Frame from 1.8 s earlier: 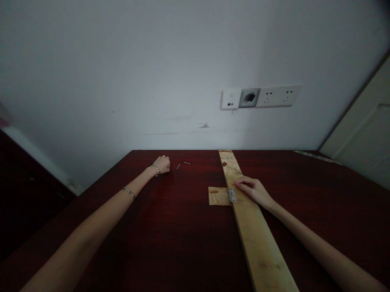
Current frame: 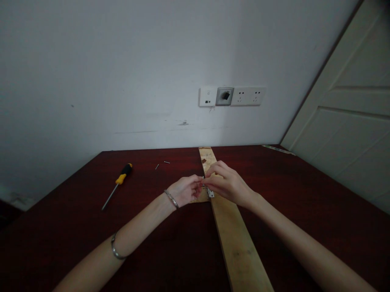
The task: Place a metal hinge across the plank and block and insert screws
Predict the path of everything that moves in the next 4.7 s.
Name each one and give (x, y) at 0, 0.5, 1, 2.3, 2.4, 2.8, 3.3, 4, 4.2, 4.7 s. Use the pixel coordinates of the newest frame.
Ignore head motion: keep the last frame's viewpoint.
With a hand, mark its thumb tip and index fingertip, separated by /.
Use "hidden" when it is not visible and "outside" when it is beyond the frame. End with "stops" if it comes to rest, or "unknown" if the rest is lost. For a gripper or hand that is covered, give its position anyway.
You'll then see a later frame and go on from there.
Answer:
small silver screw: (203, 180) (216, 177) (213, 188) (211, 193) stops
left hand: (202, 179)/(203, 181) (196, 172)/(197, 175) (188, 171)/(190, 174) (185, 171)/(188, 173) stops
right hand: (209, 185)/(202, 184) (216, 179)/(216, 179) (214, 191)/(214, 192) (214, 196)/(213, 197) (214, 196)/(213, 197) (214, 196)/(213, 197) (214, 196)/(214, 197) (215, 196)/(213, 197) stops

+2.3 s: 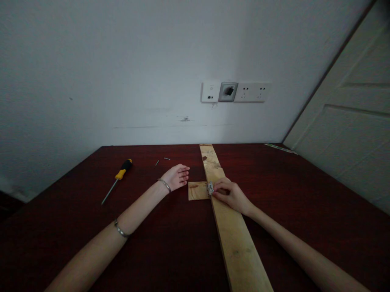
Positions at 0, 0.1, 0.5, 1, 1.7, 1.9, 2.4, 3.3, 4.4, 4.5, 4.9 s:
small silver screw: (157, 163) (157, 163) (157, 163) (157, 163) (157, 163) (157, 163) (157, 163) (157, 163) hidden hidden (180, 156)
left hand: (185, 168)/(188, 170) (185, 168)/(188, 170) (185, 168)/(188, 170) (186, 168)/(188, 169) (185, 168)/(188, 169) (185, 168)/(188, 169) (184, 167)/(187, 169) (148, 157)/(148, 158) (157, 166)/(157, 164) (159, 165)/(159, 164) (181, 158)/(181, 158)
right hand: (214, 193)/(213, 194) (214, 193)/(212, 194) (214, 194)/(213, 194) (214, 193)/(213, 194) (215, 193)/(213, 194) (215, 193)/(213, 195) (218, 193)/(216, 194) (219, 191)/(217, 194) (219, 191)/(217, 195) (219, 190)/(216, 194) (211, 172)/(208, 170)

